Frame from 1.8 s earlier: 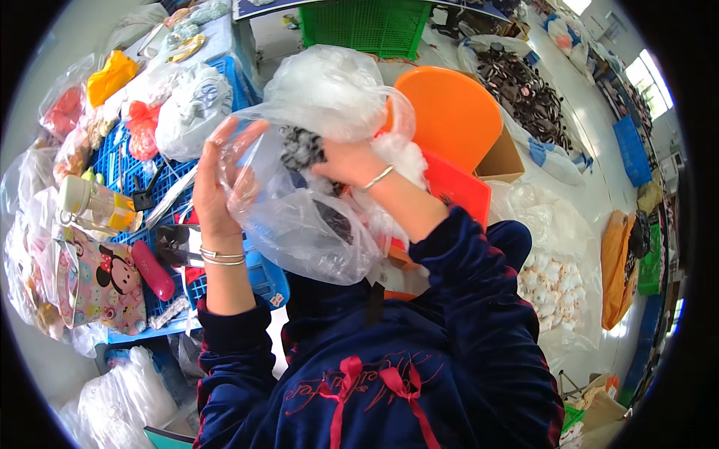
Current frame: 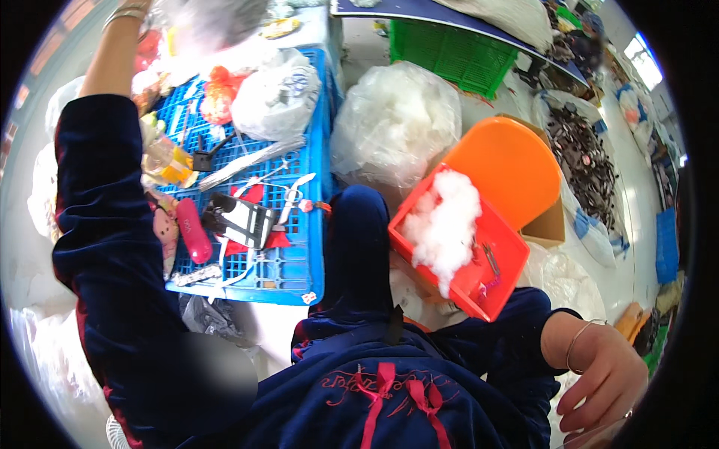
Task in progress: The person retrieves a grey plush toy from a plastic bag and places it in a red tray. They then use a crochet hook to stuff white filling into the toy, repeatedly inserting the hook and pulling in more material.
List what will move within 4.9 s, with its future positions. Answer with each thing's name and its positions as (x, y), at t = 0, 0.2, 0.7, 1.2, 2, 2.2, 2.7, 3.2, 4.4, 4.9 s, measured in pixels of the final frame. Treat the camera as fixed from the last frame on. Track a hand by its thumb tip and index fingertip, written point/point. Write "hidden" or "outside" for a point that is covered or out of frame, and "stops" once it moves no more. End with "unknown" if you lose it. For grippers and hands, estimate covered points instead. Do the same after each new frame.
clear plastic bag: (208, 25) (149, 77) (153, 93) stops
white plastic bag with blue logo: (276, 95) (276, 95) (280, 96) (431, 62) (471, 241) (477, 227) (482, 217) (469, 236) (520, 252) (529, 250)
thread snips with pink ribbon: (491, 260) (491, 260) (491, 260) (485, 255) (501, 200) (342, 238) (214, 271) (226, 279) hidden hidden
left hand: outside (154, 35)/(148, 32) (256, 102)/(241, 73) (297, 25)/(292, 17) (464, 256)/(465, 234) (471, 253)/(474, 229) (475, 269)/(476, 249) (464, 247)/(462, 224) (482, 230)/(482, 218) (485, 223)/(489, 212)

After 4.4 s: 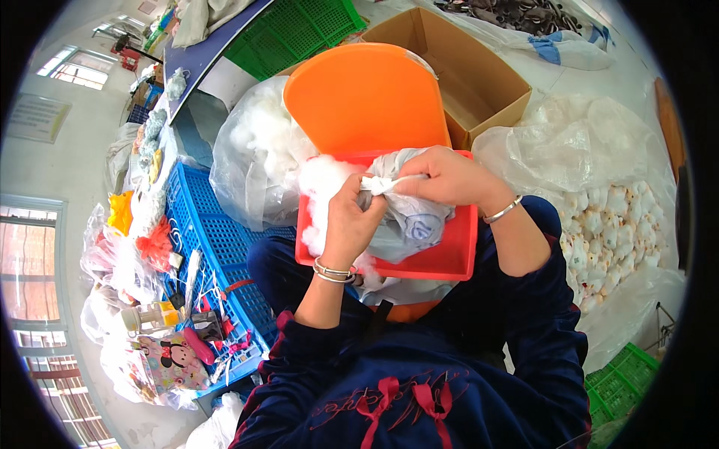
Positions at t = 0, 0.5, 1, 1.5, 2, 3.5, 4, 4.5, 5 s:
white plastic bag with blue logo: (407, 208) (401, 202) (407, 219) (397, 212) (384, 217) (411, 213) (418, 213) (413, 194) (424, 204)
left hand: (381, 196)/(375, 182) (378, 187)/(373, 172) (387, 200)/(383, 188) (378, 194)/(381, 188) (367, 199)/(361, 207) (381, 256)/(394, 256) (378, 205)/(373, 190) (380, 209)/(374, 194) (388, 225)/(374, 227)
right hand: (403, 185)/(408, 191) (393, 187)/(399, 191) (398, 191)/(408, 197) (390, 193)/(391, 189) (413, 155)/(403, 148) (435, 161)/(445, 144) (437, 158)/(431, 160) (452, 162)/(457, 152) (470, 160)/(446, 137)

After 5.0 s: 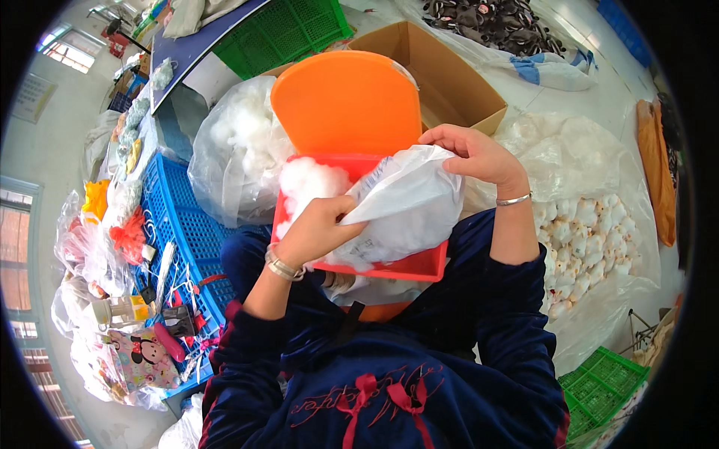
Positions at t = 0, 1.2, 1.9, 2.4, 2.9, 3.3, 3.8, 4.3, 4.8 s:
white plastic bag with blue logo: (399, 204) (355, 197) (215, 153) (220, 144) (94, 187) (95, 185) (127, 233) (130, 227) (130, 225)
pile of grey speckled plush pieces: hidden (405, 233) (383, 225) stops
left hand: (363, 224)/(349, 225) (314, 176)/(312, 169) (138, 175)/(149, 153) (154, 177)/(166, 166) (85, 219)/(85, 211) (119, 220)/(111, 215) (150, 262)/(142, 258) (145, 228)/(137, 217) (329, 237)/(330, 205)
right hand: (444, 166)/(423, 144) (412, 132)/(381, 130) (374, 169)/(379, 176) (375, 186)/(378, 183) (386, 174)/(387, 170) (389, 180)/(390, 176) (388, 186)/(388, 180) (383, 180)/(385, 174) (346, 233)/(336, 213)

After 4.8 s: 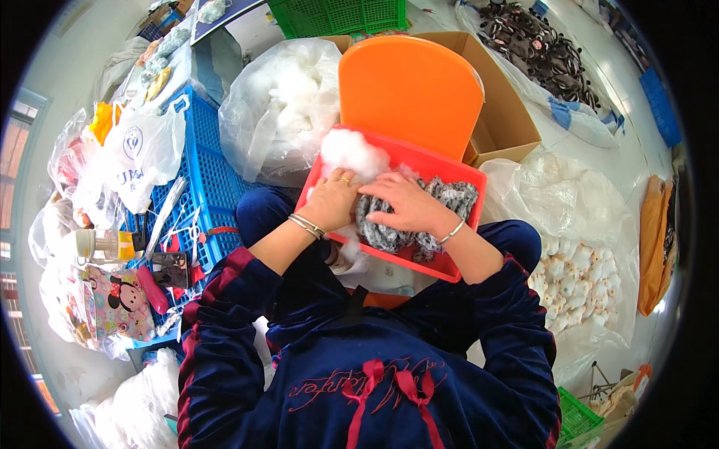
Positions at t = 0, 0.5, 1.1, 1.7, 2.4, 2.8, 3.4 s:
pile of grey speckled plush pieces: (413, 216) (424, 218) (425, 218) (431, 223) (427, 227) (420, 224) (419, 214)
clump of white stuffing: (351, 168) (356, 179) (347, 173) (351, 168) (345, 172) (355, 185) (370, 181)
left hand: (353, 215)/(362, 183) (358, 202)/(361, 182) (366, 210)/(366, 199) (390, 203)/(386, 196) (397, 180)/(398, 173) (395, 164)/(380, 161) (379, 133)/(379, 139)
right hand: (377, 214)/(370, 192) (417, 213)/(408, 210) (433, 199)/(418, 201) (437, 215)/(421, 220) (403, 235)/(408, 222) (405, 232)/(403, 219) (411, 180)/(408, 173)

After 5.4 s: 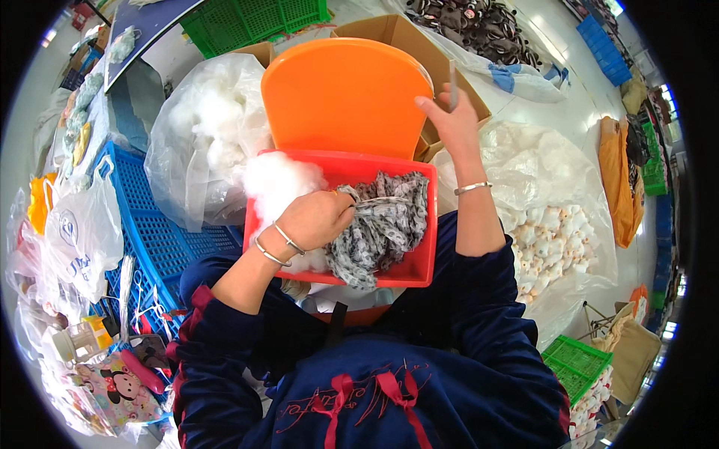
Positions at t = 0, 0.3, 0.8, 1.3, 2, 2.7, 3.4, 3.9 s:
metal tweezers: (453, 85) (424, 68) (426, 86) (415, 140) (394, 107) (416, 116) (402, 115) (374, 116)
grey speckled plush tube: hidden hidden hidden hidden (351, 196) (349, 156) (341, 143) (347, 128)
orange plastic chair: (346, 97) (336, 91) (334, 83) stops
left hand: (349, 215)/(345, 211) (345, 220)/(342, 214) (341, 215)/(329, 220) (338, 195)/(336, 195) (360, 202)/(349, 215) (311, 169)/(316, 171) (297, 145)/(311, 146) (338, 169)/(338, 176)
right hand: (426, 93)/(438, 92) (397, 87)/(406, 84) (424, 108)/(417, 103) (428, 157)/(436, 160) (388, 125)/(379, 127) (389, 142)/(393, 149) (383, 134)/(388, 146) (344, 142)/(355, 154)

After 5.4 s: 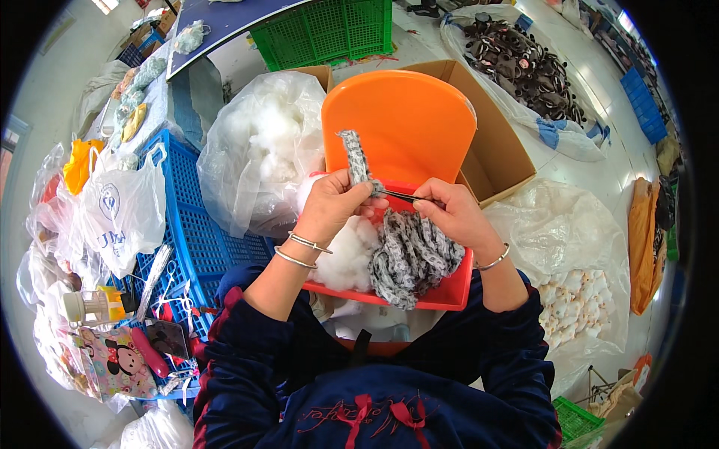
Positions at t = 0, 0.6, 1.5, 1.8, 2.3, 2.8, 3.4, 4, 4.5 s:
metal tweezers: (404, 198) (404, 198) (396, 199) (394, 194) (391, 190) (392, 196) (397, 220) (411, 198) hidden
grey speckled plush tube: (358, 163) (362, 159) (366, 168) (359, 157) (355, 142) (312, 144) (322, 149) (345, 163) (358, 173)
left hand: (369, 186)/(374, 184) (370, 187)/(376, 185) (379, 186)/(380, 199) (376, 180)/(379, 194) (379, 176)/(386, 179) (344, 157)/(338, 177) (348, 160)/(343, 181) (374, 180)/(371, 200) (391, 194)/(390, 211)
right hand: (419, 205)/(420, 206) (420, 206)/(423, 205) (405, 209)/(406, 211) (401, 203)/(403, 205) (397, 199)/(397, 203) (404, 210)/(406, 205) (411, 225)/(416, 224) (414, 208)/(418, 209) (402, 209)/(405, 208)

